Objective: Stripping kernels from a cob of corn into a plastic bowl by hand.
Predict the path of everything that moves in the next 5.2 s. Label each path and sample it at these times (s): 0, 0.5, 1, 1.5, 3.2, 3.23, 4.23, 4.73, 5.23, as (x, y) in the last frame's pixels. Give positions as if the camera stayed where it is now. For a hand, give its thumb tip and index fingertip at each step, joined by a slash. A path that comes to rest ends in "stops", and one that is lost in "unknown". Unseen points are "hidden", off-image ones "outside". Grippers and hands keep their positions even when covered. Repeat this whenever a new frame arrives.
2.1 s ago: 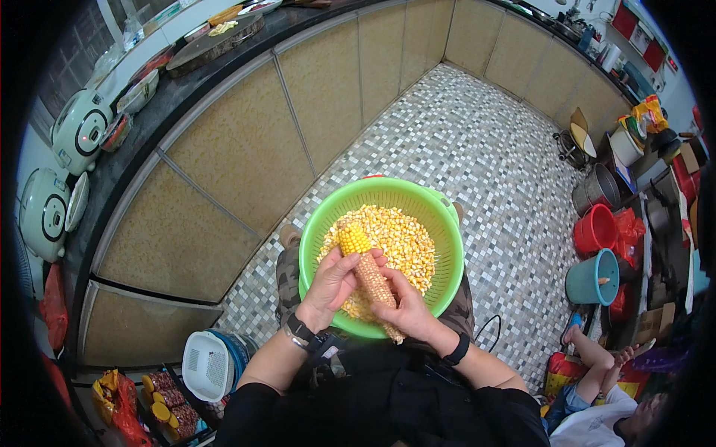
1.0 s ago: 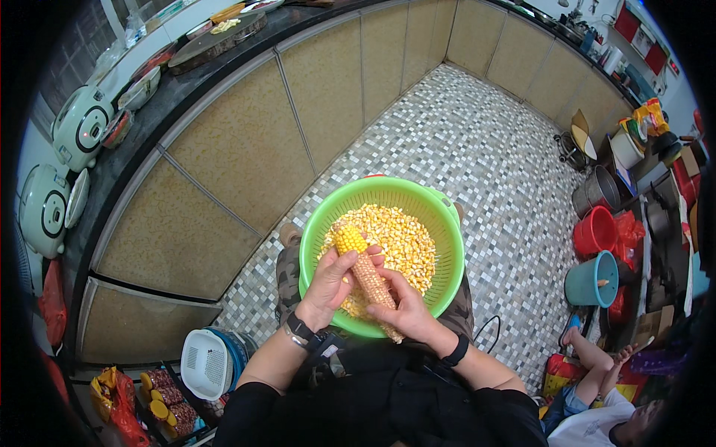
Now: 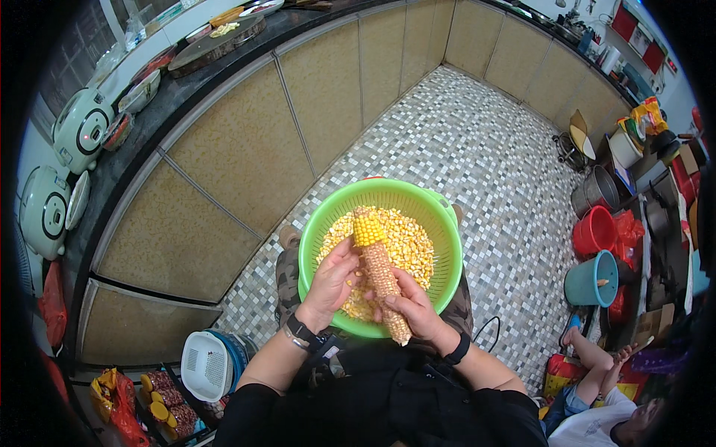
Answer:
partly shelled corn cob: (380, 274) (373, 280) (373, 281) (374, 281) (380, 274) (378, 276) (376, 269) (359, 273) (367, 278)
left hand: (357, 257)/(363, 234) (345, 247)/(369, 232) (355, 255)/(367, 238) (344, 248)/(367, 238) (348, 250)/(355, 229) (346, 249)/(356, 229) (352, 254)/(366, 231) (341, 251)/(357, 237) (358, 259)/(362, 242)
right hand: (386, 299)/(379, 269) (383, 301)/(370, 277) (374, 305)/(374, 274) (376, 305)/(372, 275) (380, 300)/(383, 268) (378, 302)/(382, 269) (375, 310)/(384, 262) (365, 312)/(371, 262) (370, 315)/(375, 266)

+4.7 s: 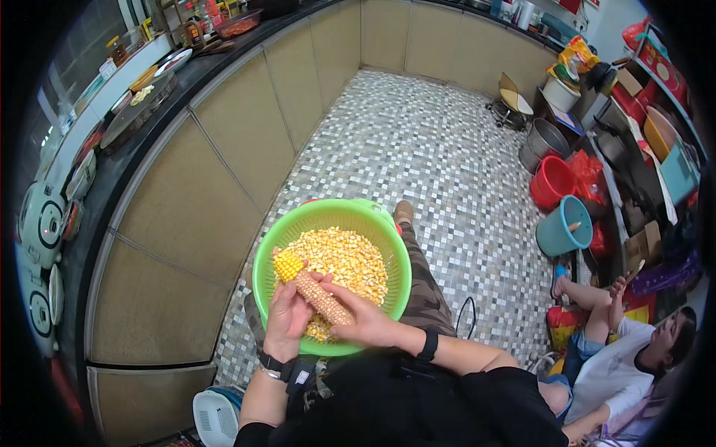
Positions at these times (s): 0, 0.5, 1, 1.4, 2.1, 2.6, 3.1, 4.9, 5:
left hand: (293, 280)/(307, 262) (312, 283)/(314, 265) (301, 276)/(317, 262) (298, 279)/(313, 262) (296, 280)/(312, 261) (303, 279)/(314, 264) (292, 275)/(313, 262) (298, 277)/(314, 262) (299, 278)/(313, 263)

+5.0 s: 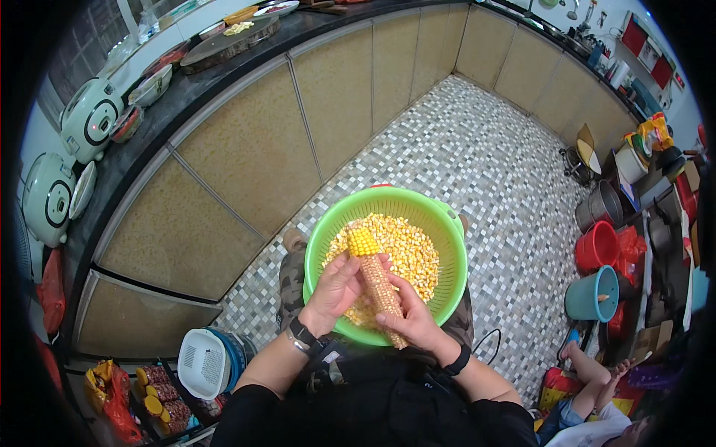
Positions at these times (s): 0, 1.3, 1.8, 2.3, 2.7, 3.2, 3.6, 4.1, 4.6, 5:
partly shelled corn cob: (377, 283) (360, 281) (354, 282) (366, 285) (348, 275) (373, 289) (365, 288) (366, 278) (366, 283) (371, 281)
left hand: (355, 257)/(371, 247) (332, 250)/(349, 246) (349, 254)/(365, 257) (378, 284)/(377, 258) unknown
right hand: (380, 314)/(385, 273) (364, 310)/(366, 268) (349, 308)/(351, 272) (348, 298)/(349, 266) (334, 281)/(345, 253) (358, 305)/(359, 262) (350, 296)/(353, 267) (354, 300)/(356, 267) (355, 293)/(360, 254) (366, 305)/(372, 268)

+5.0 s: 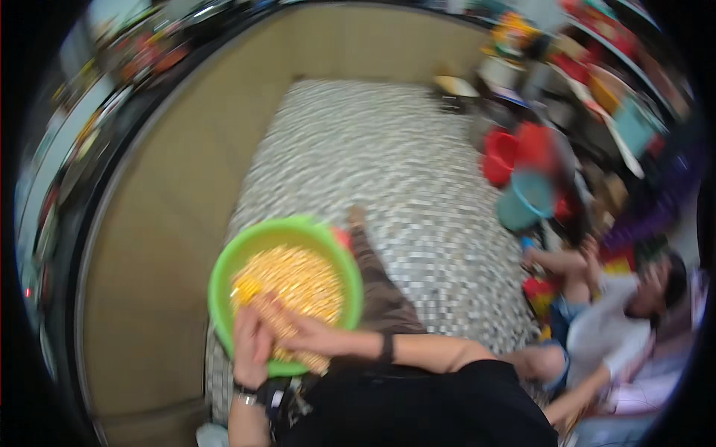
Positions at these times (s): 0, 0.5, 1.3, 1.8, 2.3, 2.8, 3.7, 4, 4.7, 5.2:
right hand: (279, 343)/(272, 308) (288, 344)/(278, 320) (290, 341)/(276, 319) (290, 340)/(277, 319) (290, 337)/(278, 318) (290, 340)/(281, 321) stops

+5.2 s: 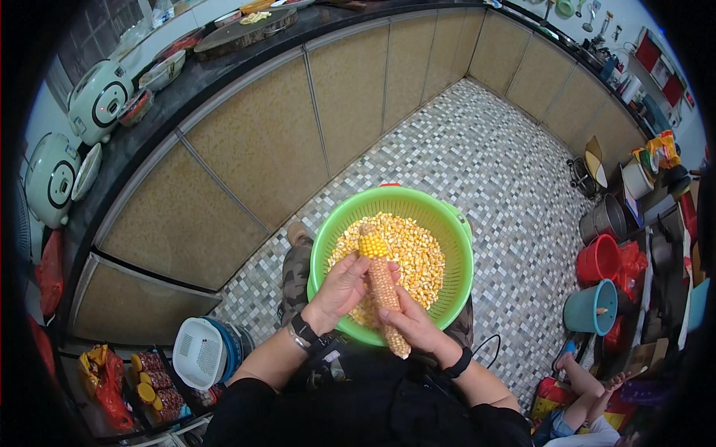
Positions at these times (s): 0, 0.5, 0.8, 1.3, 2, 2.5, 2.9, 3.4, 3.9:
left hand: (364, 258)/(380, 254) (361, 256)/(382, 250) (361, 254)/(375, 247) (366, 259)/(379, 247) (357, 253)/(373, 237) (364, 257)/(376, 246) stops

